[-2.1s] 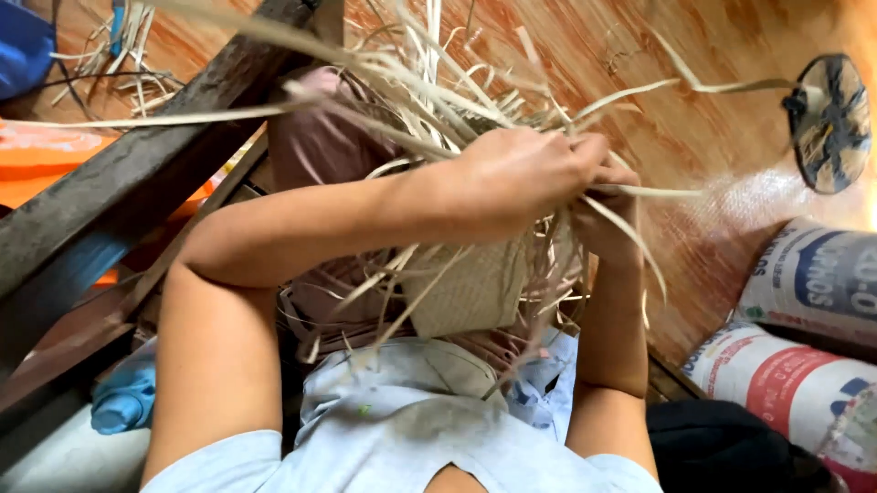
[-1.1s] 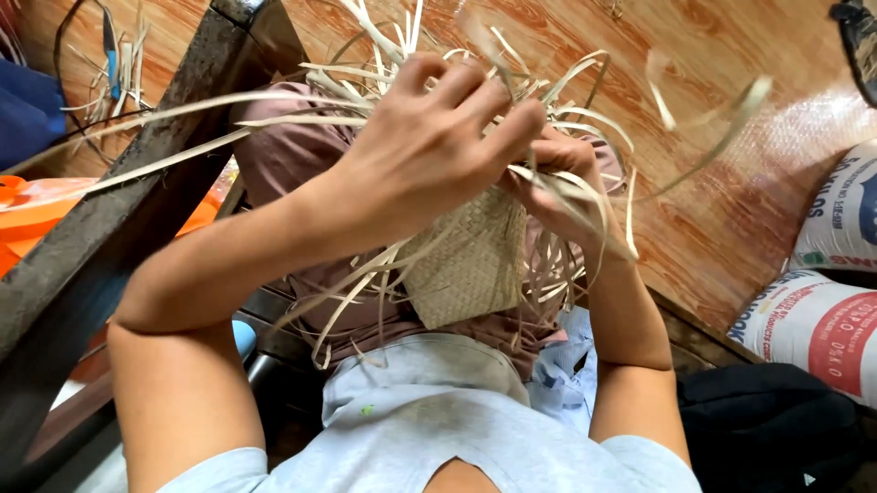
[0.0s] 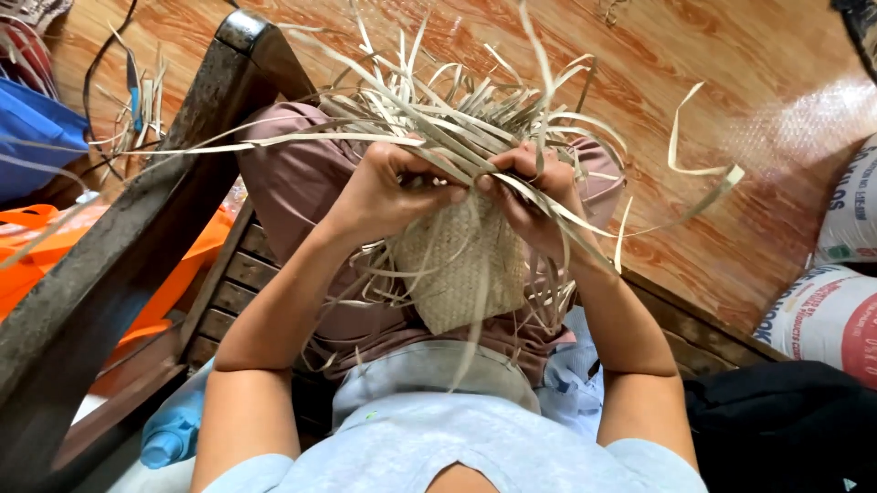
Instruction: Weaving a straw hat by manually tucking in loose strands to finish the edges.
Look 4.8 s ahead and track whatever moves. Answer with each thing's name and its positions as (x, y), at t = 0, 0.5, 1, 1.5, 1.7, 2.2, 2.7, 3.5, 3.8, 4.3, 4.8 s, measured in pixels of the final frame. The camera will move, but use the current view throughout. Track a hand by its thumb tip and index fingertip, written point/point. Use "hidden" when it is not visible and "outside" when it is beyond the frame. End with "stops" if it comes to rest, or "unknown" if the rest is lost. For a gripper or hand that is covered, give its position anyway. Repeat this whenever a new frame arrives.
partly woven straw hat: (462, 212) (471, 211) (475, 212) (477, 213) (478, 214) (473, 216) (478, 214) (492, 213) (496, 213) (492, 212) (484, 212)
left hand: (464, 198)/(463, 188) (460, 195)/(466, 188) (471, 192)/(474, 183) (484, 186)/(480, 177) (486, 184)/(483, 174) (493, 185)/(486, 176) (486, 187)/(488, 177) (491, 179)/(505, 182) (496, 173)/(509, 178) (502, 166)/(490, 152) (500, 169)/(486, 145)
right hand: (483, 177)/(482, 173) (481, 177)/(484, 169) (490, 181)/(489, 175) (496, 175)/(493, 168) (498, 174)/(494, 169) (491, 192)/(490, 192) (493, 180)/(498, 179) (498, 166)/(511, 165) (503, 173)/(503, 161) (515, 167)/(508, 165) (505, 170)/(508, 171)

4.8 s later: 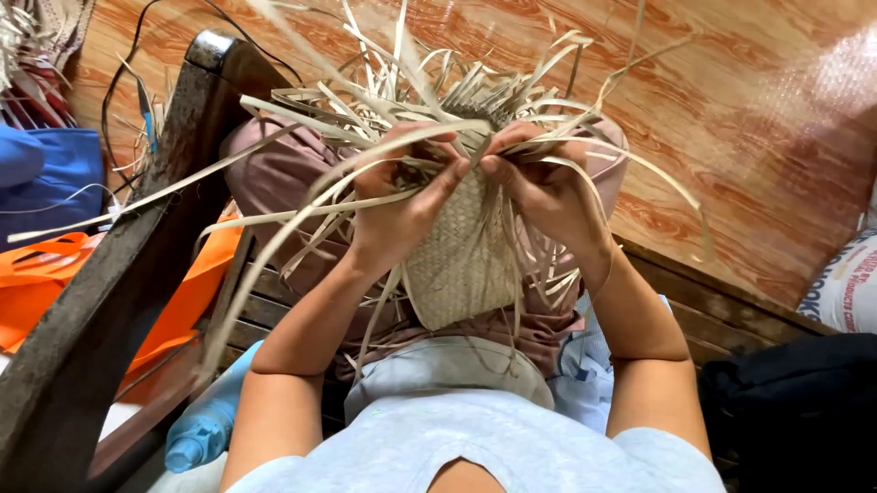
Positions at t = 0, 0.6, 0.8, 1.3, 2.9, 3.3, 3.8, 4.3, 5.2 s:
partly woven straw hat: (463, 207) (467, 206) (464, 207) (454, 212) (442, 209) (444, 208) (454, 208) (439, 211) (453, 212)
left hand: (474, 161)/(455, 138) (465, 167)/(461, 153) (465, 168)/(461, 156) (471, 166)/(471, 165) (145, 428)/(195, 436) (389, 284)/(369, 303) (439, 166)/(436, 165) (418, 164)/(424, 181) (442, 176)/(443, 184)
right hand: (481, 161)/(485, 161) (482, 165)/(485, 160) (477, 178)/(477, 174) (465, 169)/(464, 144) (464, 154)/(467, 153) (453, 153)/(453, 155) (459, 153)/(461, 157) (446, 187)/(446, 186) (463, 168)/(464, 161)

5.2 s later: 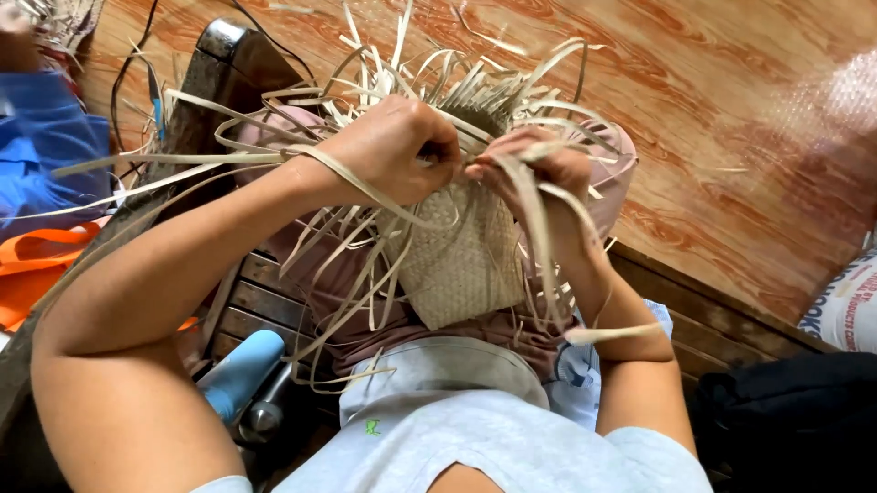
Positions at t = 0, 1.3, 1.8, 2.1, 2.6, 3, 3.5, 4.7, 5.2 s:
left hand: (450, 170)/(451, 178) (456, 185)/(453, 190) (457, 191)/(462, 193) (447, 198)/(452, 203) (438, 203)/(442, 200) (443, 189)/(450, 161) (450, 187)/(446, 189) (434, 179)/(416, 174) (415, 179)/(418, 177)
right hand: (472, 163)/(473, 156) (476, 149)/(491, 130) (466, 197)/(481, 203) (441, 216)/(461, 220) (486, 148)/(491, 147) (473, 164)/(469, 163) (447, 184)/(443, 182) (444, 149)/(454, 143) (457, 130)/(458, 130)

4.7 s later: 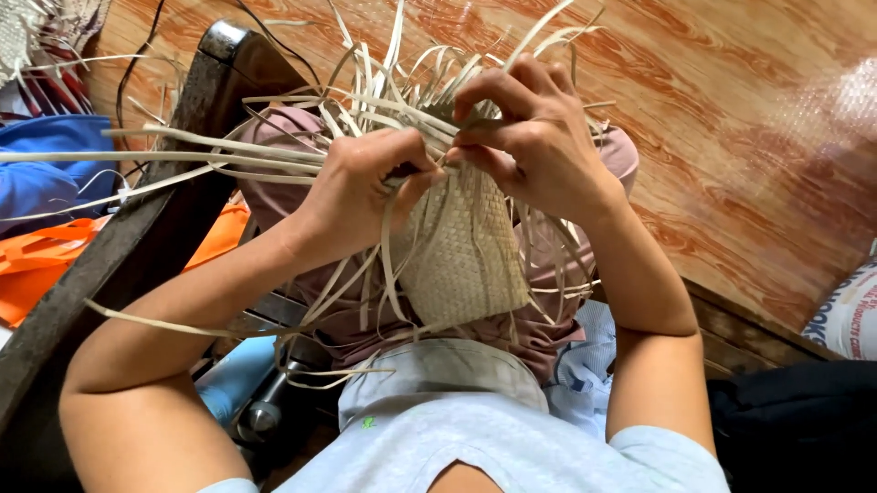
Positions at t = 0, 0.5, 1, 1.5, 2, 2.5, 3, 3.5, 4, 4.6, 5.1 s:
partly woven straw hat: (459, 205) (457, 204) (444, 206) (436, 206) (448, 203) (465, 223) (459, 221) (459, 197) (456, 208) (452, 224) (441, 216)
left hand: (434, 183)/(417, 177) (416, 182)/(418, 180) (414, 184)/(414, 192) (417, 182)/(409, 197) (419, 191)/(413, 192) (418, 211)/(422, 193) (399, 215)/(409, 188) (414, 193)/(431, 185) (423, 204)/(437, 196) (390, 234)/(400, 214) (378, 228)/(375, 215)
right hand: (445, 154)/(455, 148) (458, 135)/(458, 135) (446, 176)/(440, 178) (415, 205)/(428, 203) (437, 215)/(442, 210) (438, 224)/(438, 209) (434, 232)/(428, 206) (462, 211)/(450, 190) (455, 210)/(456, 201) (428, 225)/(420, 218) (421, 221)/(414, 215)

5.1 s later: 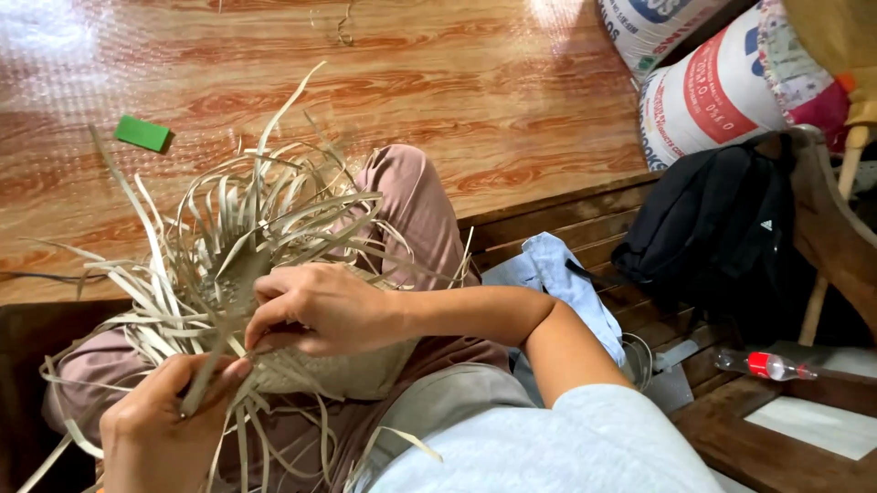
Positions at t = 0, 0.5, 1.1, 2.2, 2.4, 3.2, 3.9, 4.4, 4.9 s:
partly woven straw hat: (288, 318) (288, 318) (241, 329) (254, 323) (246, 328) (241, 333) (240, 333) (251, 325) (250, 326)
left hand: (236, 374)/(225, 366) (243, 379)/(239, 370) (217, 360)/(226, 353) (223, 350)/(228, 359) (224, 354)/(227, 358) (223, 351)/(230, 357) (226, 344)/(228, 362) (235, 347)/(235, 357) (244, 343)/(239, 348)
right hand: (270, 338)/(258, 341) (273, 341)/(260, 338) (251, 335)/(233, 329) (323, 241)/(322, 238) (260, 331)/(246, 332) (241, 375)/(231, 375) (250, 346)/(233, 346) (260, 359)/(249, 357) (221, 318)/(219, 316)

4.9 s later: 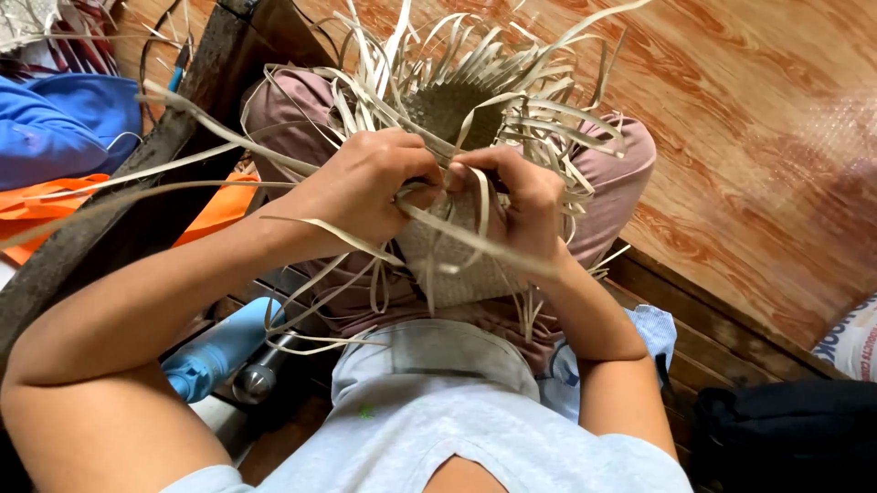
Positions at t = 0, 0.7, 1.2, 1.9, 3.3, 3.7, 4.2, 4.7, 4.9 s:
left hand: (432, 197)/(428, 197) (441, 193)/(433, 193) (441, 184)/(436, 196) (442, 190)/(440, 201) (444, 188)/(454, 170) (448, 186)/(454, 147) (442, 191)/(452, 132) (433, 191)/(449, 163) (429, 196)/(453, 166)
right hand: (457, 164)/(453, 161) (463, 165)/(467, 157) (452, 222)/(445, 219) (463, 209)/(456, 201) (454, 189)/(454, 173) (456, 158)/(456, 163) (464, 132)/(461, 132) (636, 9)/outside (479, 168)/(508, 154)

